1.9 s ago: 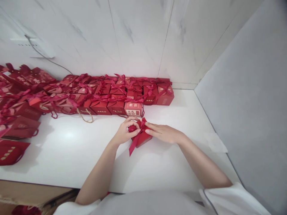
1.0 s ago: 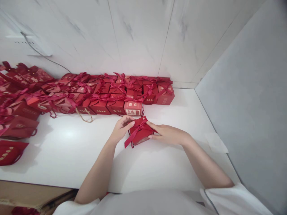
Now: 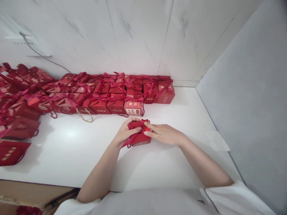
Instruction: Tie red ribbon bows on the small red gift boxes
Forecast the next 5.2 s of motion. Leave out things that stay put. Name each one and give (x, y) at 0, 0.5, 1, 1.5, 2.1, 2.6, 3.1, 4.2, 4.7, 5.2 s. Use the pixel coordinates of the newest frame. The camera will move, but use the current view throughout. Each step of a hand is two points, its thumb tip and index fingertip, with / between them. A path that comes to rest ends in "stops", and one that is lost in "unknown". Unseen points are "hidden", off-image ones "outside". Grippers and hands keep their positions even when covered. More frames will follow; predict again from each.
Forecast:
small red gift box with ribbon bow and round gold emblem: (139, 133) (139, 133) (144, 126) (145, 126) (149, 130) (150, 126) (152, 121) (154, 116) (151, 121) (154, 119)
left hand: (142, 128)/(140, 122) (135, 119)/(137, 120) (141, 143)/(137, 114) (143, 142)/(141, 119) (146, 146)/(146, 121) (152, 138)/(148, 119) (133, 118)/(142, 110) (143, 120)/(145, 109) (142, 127)/(145, 117) unknown
right hand: (145, 133)/(143, 122) (148, 131)/(143, 121) (151, 124)/(147, 115) (162, 109)/(150, 109) (166, 122)/(154, 116) (165, 122)/(160, 113) (158, 131)/(162, 110) (159, 122)/(160, 108) (158, 129)/(163, 111) (164, 119)/(160, 111)

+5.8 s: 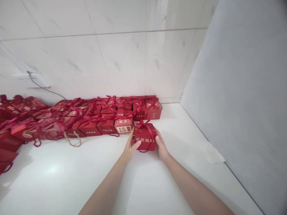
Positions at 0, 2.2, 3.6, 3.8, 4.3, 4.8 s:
small red gift box with ribbon bow and round gold emblem: (145, 137) (146, 130) (148, 130) (144, 133) (144, 124) (143, 125)
right hand: (156, 135)/(152, 127) (157, 129)/(154, 129) (158, 130)/(150, 133) (157, 130)/(151, 144) (153, 132)/(145, 141) (150, 135)/(150, 127)

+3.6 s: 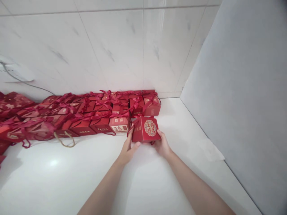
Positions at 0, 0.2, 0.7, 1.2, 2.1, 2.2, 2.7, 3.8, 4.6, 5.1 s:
small red gift box with ribbon bow and round gold emblem: (145, 130) (142, 132) (142, 123) (140, 124) (147, 130) (146, 131) (143, 139) (146, 140) (145, 145) (148, 156)
left hand: (138, 143)/(133, 127) (134, 140)/(129, 126) (128, 136)/(128, 125) (131, 134)/(133, 126) (133, 137)/(134, 128) (132, 137)/(134, 128) (142, 156)/(134, 128) (139, 154)/(136, 131) (131, 134)/(137, 134) (130, 136)/(135, 135)
right hand: (156, 129)/(147, 132) (155, 129)/(149, 144) (151, 132)/(143, 142) (148, 135)/(148, 126) (154, 131)/(149, 128) (153, 133)/(150, 126) (155, 135)/(150, 125) (151, 145)/(154, 127) (172, 126)/(158, 128) (168, 124)/(160, 127)

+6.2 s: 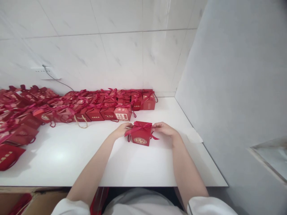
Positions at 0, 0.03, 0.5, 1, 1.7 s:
small red gift box with ribbon bow and round gold emblem: (141, 133) (141, 134) (142, 119) (137, 122) (137, 132)
left hand: (133, 129)/(132, 128) (132, 128)/(131, 127) (115, 115)/(116, 119) (112, 116)/(113, 116) (125, 119)/(122, 122)
right hand: (155, 130)/(155, 128) (155, 129)/(155, 128) (170, 112)/(170, 117) (164, 113)/(164, 118) (156, 122)/(155, 122)

